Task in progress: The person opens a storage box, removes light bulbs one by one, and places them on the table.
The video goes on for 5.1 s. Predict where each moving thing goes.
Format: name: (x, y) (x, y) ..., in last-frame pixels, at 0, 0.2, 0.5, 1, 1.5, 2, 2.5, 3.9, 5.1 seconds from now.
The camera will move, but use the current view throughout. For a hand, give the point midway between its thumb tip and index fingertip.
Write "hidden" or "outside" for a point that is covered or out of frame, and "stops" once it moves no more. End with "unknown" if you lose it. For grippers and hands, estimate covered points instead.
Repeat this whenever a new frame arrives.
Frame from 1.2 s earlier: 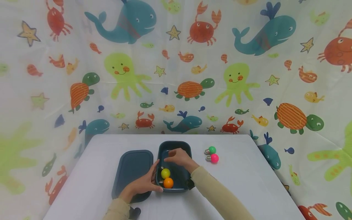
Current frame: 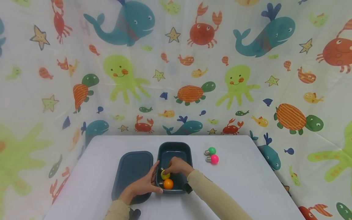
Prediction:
yellow light bulb: (165, 175) (165, 175) (165, 174) (165, 173) (168, 165) (173, 157) (180, 151) (194, 149) (206, 157)
right hand: (162, 174) (162, 174) (161, 173) (161, 173) (164, 168) (170, 156) (178, 150) (193, 146) (207, 155)

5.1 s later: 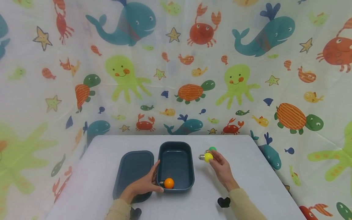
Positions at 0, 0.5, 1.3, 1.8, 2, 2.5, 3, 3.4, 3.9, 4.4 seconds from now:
yellow light bulb: (207, 157) (211, 161) (215, 165) (216, 166) stops
right hand: (208, 155) (211, 159) (215, 163) (215, 164) (215, 164) (215, 164) (217, 158) (211, 151) (200, 146) (192, 148)

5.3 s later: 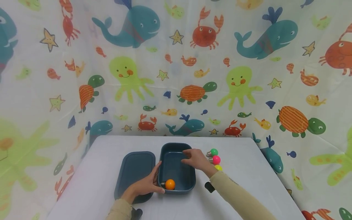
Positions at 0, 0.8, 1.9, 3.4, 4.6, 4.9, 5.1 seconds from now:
orange light bulb: (169, 185) (169, 185) (169, 185) (170, 186) (177, 166) (181, 163) (184, 162)
right hand: (179, 158) (170, 166) (166, 178) (168, 187) (176, 164) (181, 161) (184, 160)

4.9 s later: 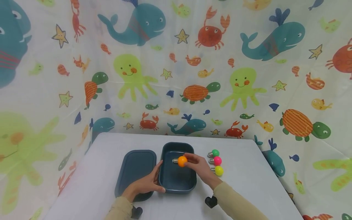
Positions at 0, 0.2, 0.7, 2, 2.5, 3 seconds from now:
orange light bulb: (181, 161) (184, 160) (190, 159) (214, 164) (217, 170) (219, 177)
right hand: (181, 159) (184, 158) (191, 157) (215, 162) (217, 167) (220, 175)

